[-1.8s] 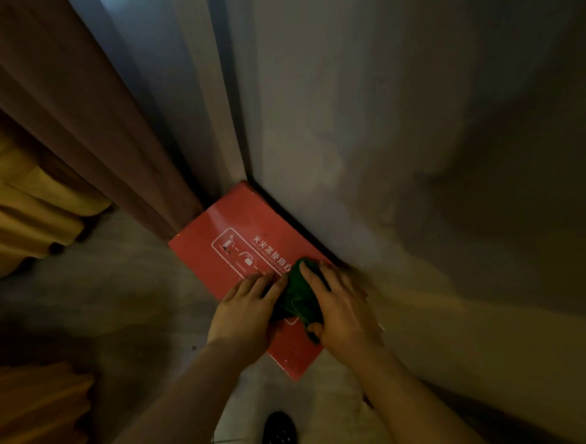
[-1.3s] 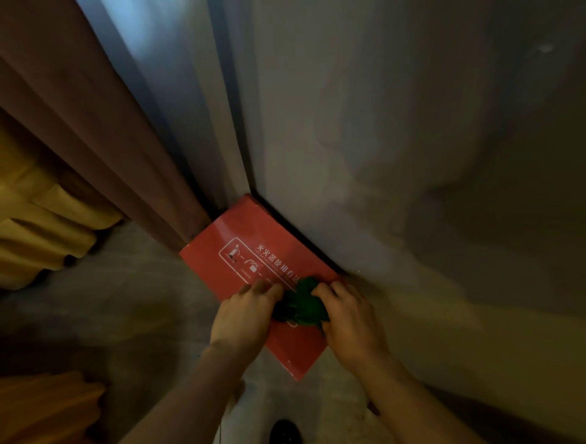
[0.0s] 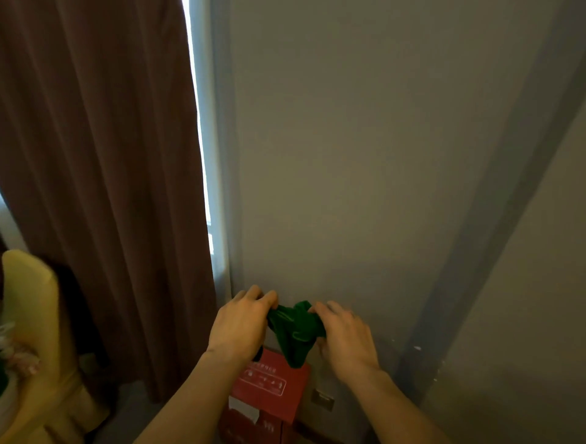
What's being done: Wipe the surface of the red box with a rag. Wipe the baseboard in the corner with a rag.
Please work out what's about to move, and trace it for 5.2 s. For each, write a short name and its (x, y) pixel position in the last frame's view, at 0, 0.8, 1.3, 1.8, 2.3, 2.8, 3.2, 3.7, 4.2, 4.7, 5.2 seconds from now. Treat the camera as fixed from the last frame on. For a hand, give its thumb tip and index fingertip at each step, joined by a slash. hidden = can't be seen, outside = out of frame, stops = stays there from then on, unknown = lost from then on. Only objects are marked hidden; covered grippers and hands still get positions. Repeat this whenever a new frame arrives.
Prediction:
green rag: (295, 329) (397, 345) (422, 382) (378, 387) (365, 442) outside outside outside outside outside outside
left hand: (260, 314)/(273, 303) (358, 321)/(372, 314) (384, 361)/(398, 354) (356, 369)/(363, 363) (347, 430)/(353, 423) outside outside outside outside outside outside
right hand: (324, 334)/(309, 312) (426, 352)/(415, 328) (449, 391)/(437, 366) (393, 401)/(389, 380) outside/(372, 435) outside outside outside outside outside outside

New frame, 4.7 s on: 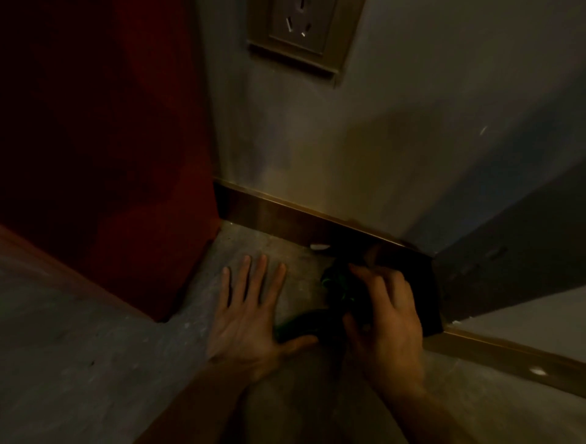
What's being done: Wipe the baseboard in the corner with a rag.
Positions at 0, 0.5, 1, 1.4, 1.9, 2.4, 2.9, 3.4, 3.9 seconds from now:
green rag: (342, 295) (301, 284) (314, 284) (325, 287) (339, 295) (349, 304) (363, 350) (363, 343) (374, 372)
left hand: (314, 334)/(283, 265) (315, 339)/(275, 266) (318, 340)/(279, 269) (315, 340)/(277, 270) (314, 339)/(278, 268) (314, 338)/(276, 268) (309, 340)/(279, 259) (353, 356)/(347, 291) (350, 363)/(376, 329)
right hand: (345, 319)/(353, 265) (291, 270)/(285, 256) (302, 270)/(299, 261) (318, 271)/(319, 267) (349, 287)/(336, 276) (360, 298)/(359, 277) (358, 323)/(365, 308) (379, 333)/(357, 312) (360, 380)/(371, 342)

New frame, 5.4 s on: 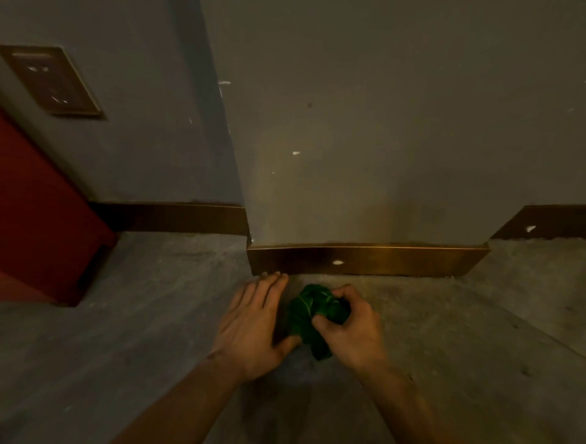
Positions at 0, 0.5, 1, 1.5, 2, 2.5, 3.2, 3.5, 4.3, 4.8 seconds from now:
green rag: (317, 314) (337, 298) (324, 298) (309, 277) (322, 277) (339, 278) (369, 277) (399, 280) (404, 313) (324, 317)
left hand: (305, 336)/(285, 269) (328, 354)/(299, 280) (326, 345)/(300, 290) (327, 346)/(299, 302) (327, 346)/(301, 292) (329, 346)/(301, 290) (328, 348)/(301, 289) (328, 350)/(302, 289) (327, 336)/(306, 276) (316, 313)/(327, 287)
right hand: (315, 317)/(326, 301) (342, 320)/(344, 283) (339, 328)/(327, 291) (323, 295)/(317, 273) (333, 290)/(333, 269) (349, 290)/(348, 268) (380, 294)/(385, 271) (407, 296)/(416, 270) (412, 303)/(419, 297) (311, 328)/(324, 278)

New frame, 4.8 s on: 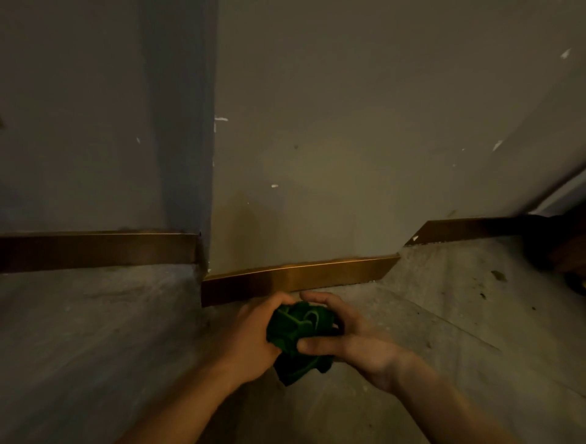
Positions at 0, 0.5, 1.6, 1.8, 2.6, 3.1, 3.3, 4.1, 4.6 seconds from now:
green rag: (303, 337) (322, 319) (553, 237) (536, 250) (438, 249) (439, 258) (437, 248) (413, 242) (426, 239)
left hand: (287, 335)/(300, 308) (302, 323)/(321, 292) (528, 235)/(545, 215) (511, 251)/(530, 229) (431, 251)/(428, 236) (448, 272)/(405, 244) (443, 282)/(396, 256) (436, 285)/(394, 252) (433, 285)/(393, 256)
right hand: (300, 351)/(300, 300) (322, 327)/(328, 303) (554, 247)/(574, 227) (539, 253)/(544, 237) (440, 243)/(436, 235) (437, 261)/(437, 243) (437, 260)/(435, 239) (419, 249)/(415, 234) (434, 245)/(432, 232)

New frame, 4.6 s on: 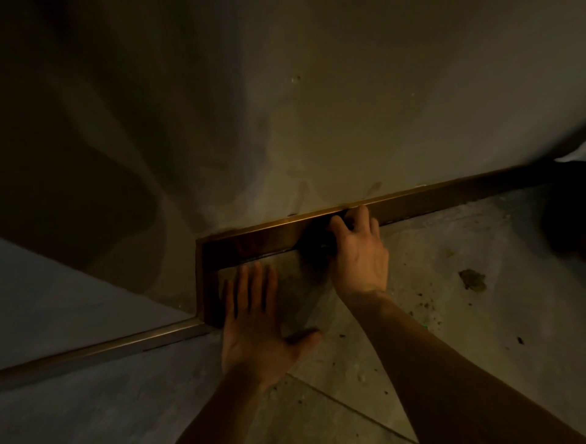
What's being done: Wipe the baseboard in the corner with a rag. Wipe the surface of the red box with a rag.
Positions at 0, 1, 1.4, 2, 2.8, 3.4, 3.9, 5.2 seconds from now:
green rag: (323, 240) (385, 277) (364, 303) (367, 375) (382, 402) hidden hidden hidden
left hand: (319, 328)/(270, 269) (316, 324)/(267, 261) (334, 347)/(304, 277) (335, 367)/(350, 328) (348, 392)/(363, 342) unknown
right hand: (337, 249)/(335, 226) (386, 278)/(401, 255) (364, 303)/(376, 278) (366, 399)/(376, 350) (416, 423)/(409, 384) unknown

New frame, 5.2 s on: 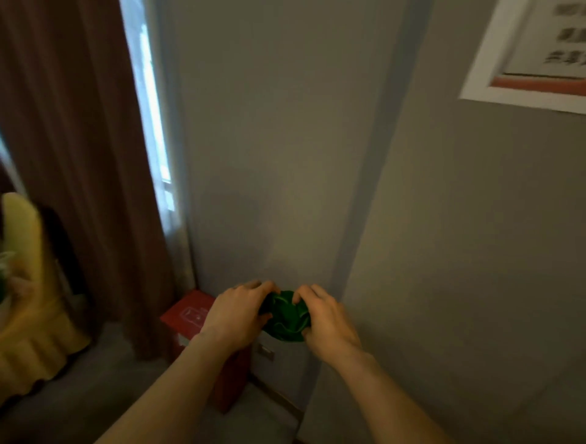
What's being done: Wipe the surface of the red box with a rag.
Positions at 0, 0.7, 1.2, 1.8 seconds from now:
green rag: (286, 316) (208, 319) (216, 311) (214, 324)
left hand: (272, 311)/(278, 289) (195, 322)/(199, 300) (207, 315)/(208, 300) (214, 337)/(205, 314)
right hand: (308, 325)/(295, 304) (223, 326)/(211, 309) (225, 318)/(218, 303) (217, 341)/(213, 316)

